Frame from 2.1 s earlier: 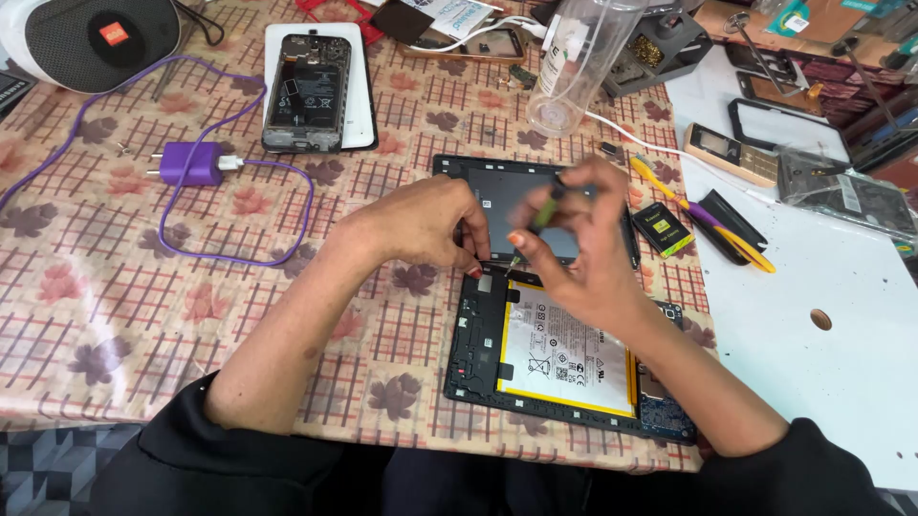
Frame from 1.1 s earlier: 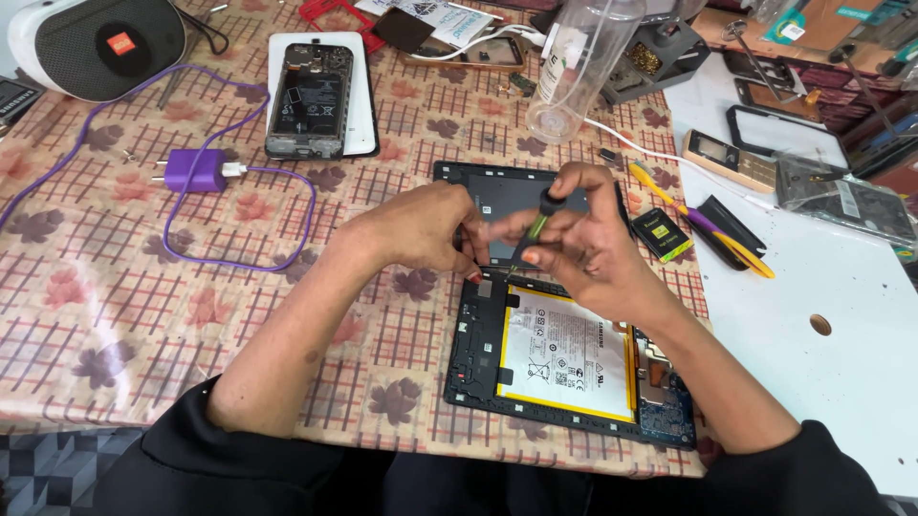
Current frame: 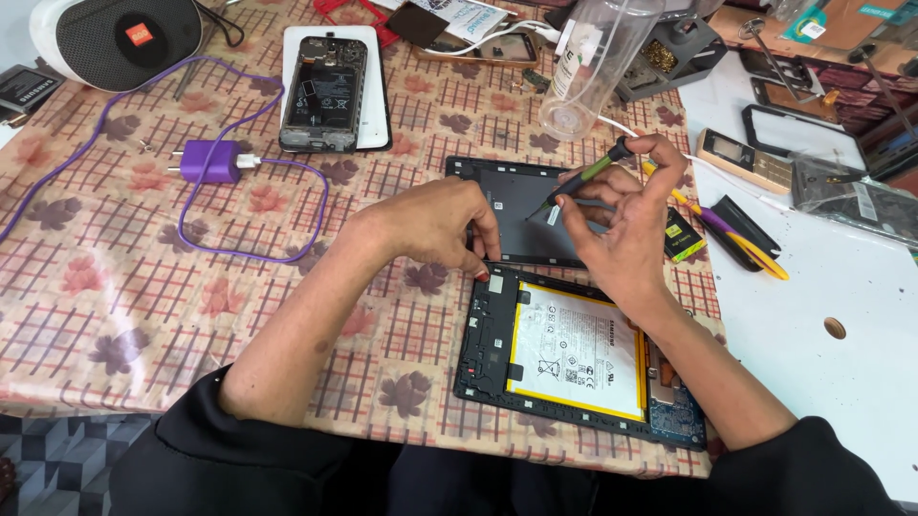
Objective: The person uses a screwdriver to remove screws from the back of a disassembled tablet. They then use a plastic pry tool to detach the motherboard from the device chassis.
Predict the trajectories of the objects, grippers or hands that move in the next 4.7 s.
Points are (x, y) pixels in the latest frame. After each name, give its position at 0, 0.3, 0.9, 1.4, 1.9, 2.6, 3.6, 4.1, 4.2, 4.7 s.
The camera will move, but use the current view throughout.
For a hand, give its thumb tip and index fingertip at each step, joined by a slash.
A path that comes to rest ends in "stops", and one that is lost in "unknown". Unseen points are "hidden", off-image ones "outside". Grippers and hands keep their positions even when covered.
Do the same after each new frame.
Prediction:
green and black precision screwdriver: (577, 181) (579, 191) (523, 243) (520, 244) (521, 245) (503, 260) (549, 212) (564, 199) stops
left hand: (473, 274)/(487, 256) (471, 275)/(490, 258) (467, 299)/(484, 260) (467, 300)/(486, 262) (466, 301)/(484, 262) (462, 282)/(475, 263) (462, 206)/(467, 198) (464, 230)/(476, 215) (463, 233)/(473, 222) (463, 233)/(472, 227)
right hand: (564, 202)/(625, 149) (560, 207)/(634, 140) (513, 264)/(563, 179) (513, 267)/(559, 183) (512, 268)/(559, 187) (493, 287)/(533, 223) (544, 231)/(604, 174) (552, 215)/(615, 169) stops

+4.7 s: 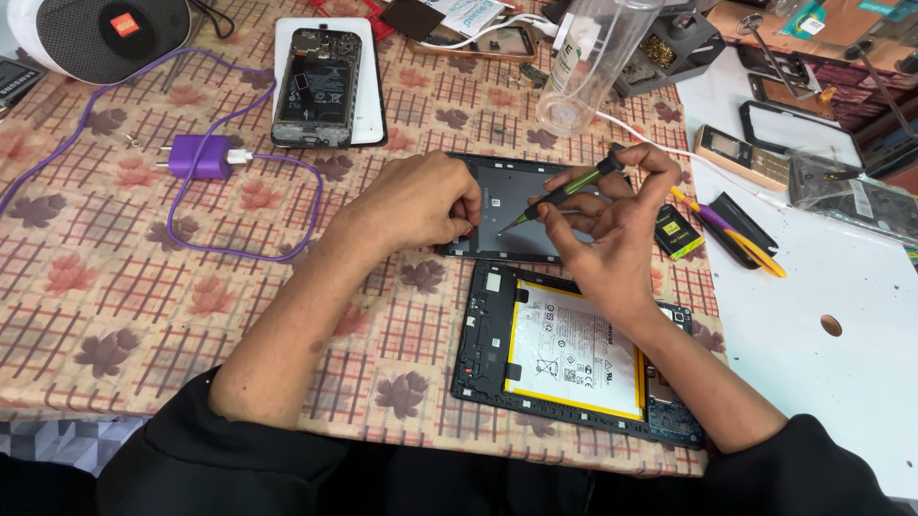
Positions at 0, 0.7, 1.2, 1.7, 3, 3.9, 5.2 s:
green and black precision screwdriver: (559, 193) (521, 251) (519, 254) (522, 254) (521, 255) (527, 282) (526, 282)
left hand: (458, 230)/(467, 224) (463, 317)/(465, 295) (465, 317)/(470, 294) (466, 317)/(473, 296) (464, 316)/(470, 297) (462, 309)/(469, 288) (460, 198)/(447, 178)
right hand: (548, 211)/(614, 161) (524, 269)/(556, 181) (522, 273)/(553, 188) (524, 270)/(556, 188) (522, 274)/(555, 189) (495, 302)/(565, 235) (489, 304)/(545, 229)

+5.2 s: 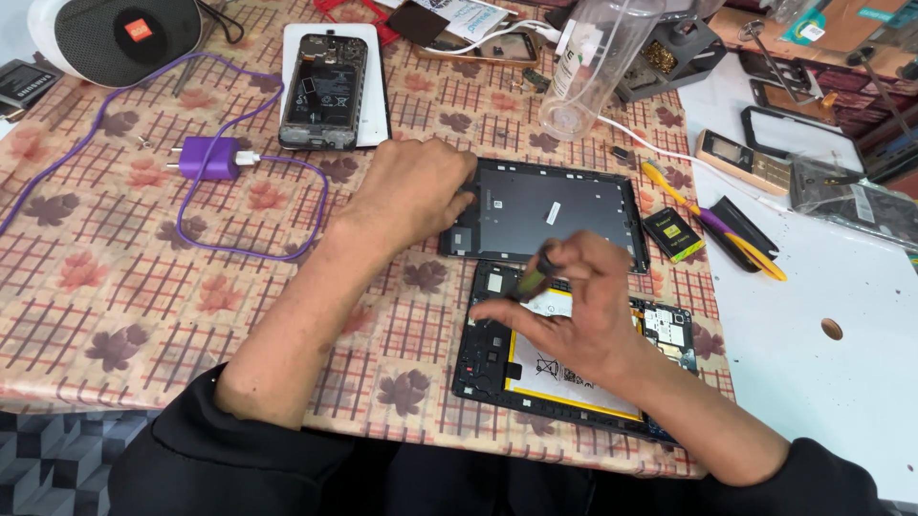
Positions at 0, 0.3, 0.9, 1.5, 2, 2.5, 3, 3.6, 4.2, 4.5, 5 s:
green and black precision screwdriver: (528, 284) (525, 274) (507, 283) (502, 283) (517, 266) (529, 242) (562, 176) (564, 177) (531, 256) (514, 294) (512, 293)
left hand: (463, 201)/(451, 181) (441, 192)/(450, 178) (456, 180)/(458, 175) (454, 183)/(457, 180) (465, 183)/(458, 177) (468, 194)/(463, 179) (437, 203)/(453, 196) (435, 202)/(450, 200) (480, 258)/(478, 240) (478, 291)/(487, 266) (474, 288)/(482, 265)
right hand: (492, 305)/(547, 231) (494, 292)/(556, 217) (485, 312)/(526, 245) (491, 319)/(512, 249) (504, 292)/(545, 209) (532, 255)/(574, 194) (564, 188)/(615, 164) (563, 189)/(616, 168) (547, 251)/(580, 191) (523, 295)/(538, 219) (522, 297)/(539, 226)

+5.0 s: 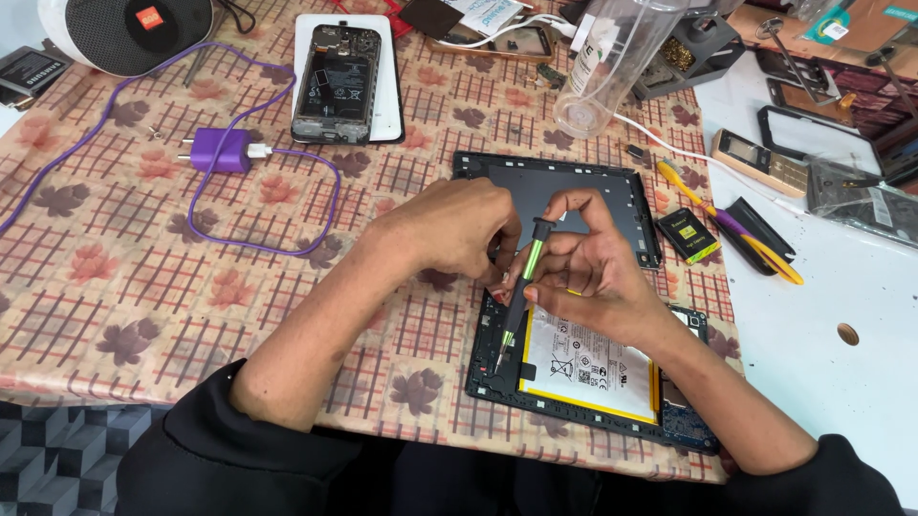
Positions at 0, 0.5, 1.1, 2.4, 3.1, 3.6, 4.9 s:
green and black precision screwdriver: (522, 291) (528, 306) (524, 339) (531, 334) (527, 287) (593, 189) (558, 190)
left hand: (483, 286)/(491, 262) (490, 298)/(489, 269) (489, 299)/(485, 268) (492, 297)/(487, 268) (487, 215)/(475, 200) (443, 203)/(457, 177) (451, 201)/(472, 155)
right hand: (531, 295)/(550, 224) (529, 328)/(559, 256) (500, 377)/(536, 311) (503, 370)/(555, 296) (515, 313)/(555, 237) (590, 181)/(651, 157) (573, 192)/(621, 176)

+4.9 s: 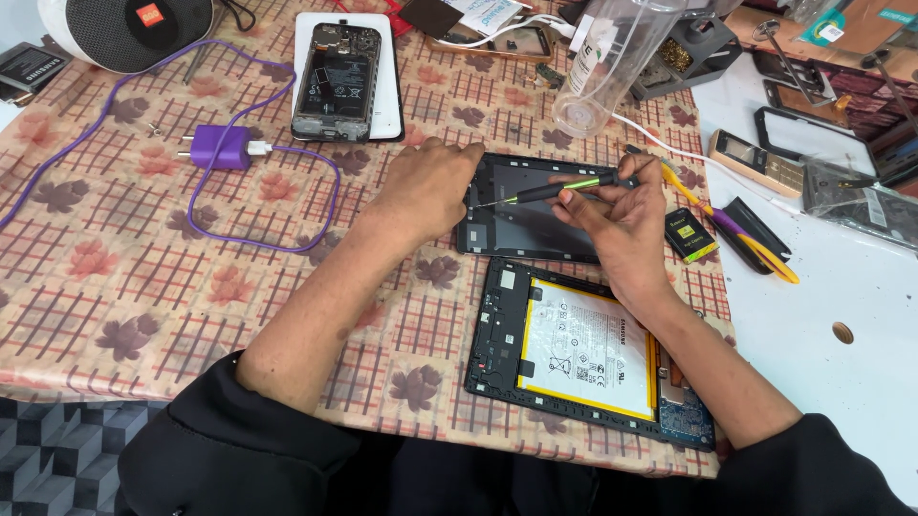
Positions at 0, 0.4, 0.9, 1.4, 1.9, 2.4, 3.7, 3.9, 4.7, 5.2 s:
green and black precision screwdriver: (556, 189) (582, 200) (541, 254) (531, 260) (529, 261) (530, 261) (529, 275) (529, 275) (533, 280) (523, 294)
left hand: (450, 200)/(471, 155) (477, 189)/(488, 157) (484, 287)/(504, 252) (484, 290)/(502, 258) (487, 289)/(503, 258) (487, 289)/(504, 257) (484, 289)/(506, 257) (472, 313)/(506, 255) (471, 326)/(517, 238) (470, 313)/(513, 247)
right hand: (571, 192)/(619, 176) (600, 188)/(644, 144) (541, 255)/(593, 189) (530, 269)/(578, 199) (529, 270)/(574, 200) (532, 270)/(579, 202) (527, 293)/(569, 240) (526, 291)/(572, 238) (533, 294)/(580, 246) (504, 317)/(548, 266)

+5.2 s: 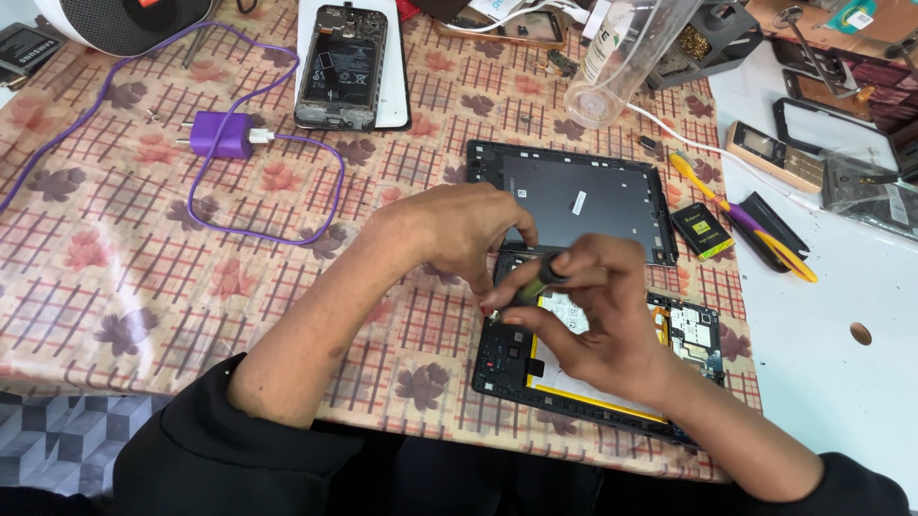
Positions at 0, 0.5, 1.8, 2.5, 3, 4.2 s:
green and black precision screwdriver: (531, 290) (510, 283) (515, 298) (516, 301) (520, 274) (621, 160)
left hand: (475, 307)/(519, 240) (473, 290)/(511, 250) (470, 301)/(521, 237) (472, 300)/(522, 237) (478, 294)/(516, 252) (458, 177)/(484, 136)
right hand: (510, 312)/(557, 262) (503, 316)/(527, 265) (504, 323)/(543, 279) (498, 330)/(539, 288) (519, 303)/(550, 244) (607, 172)/(692, 144)

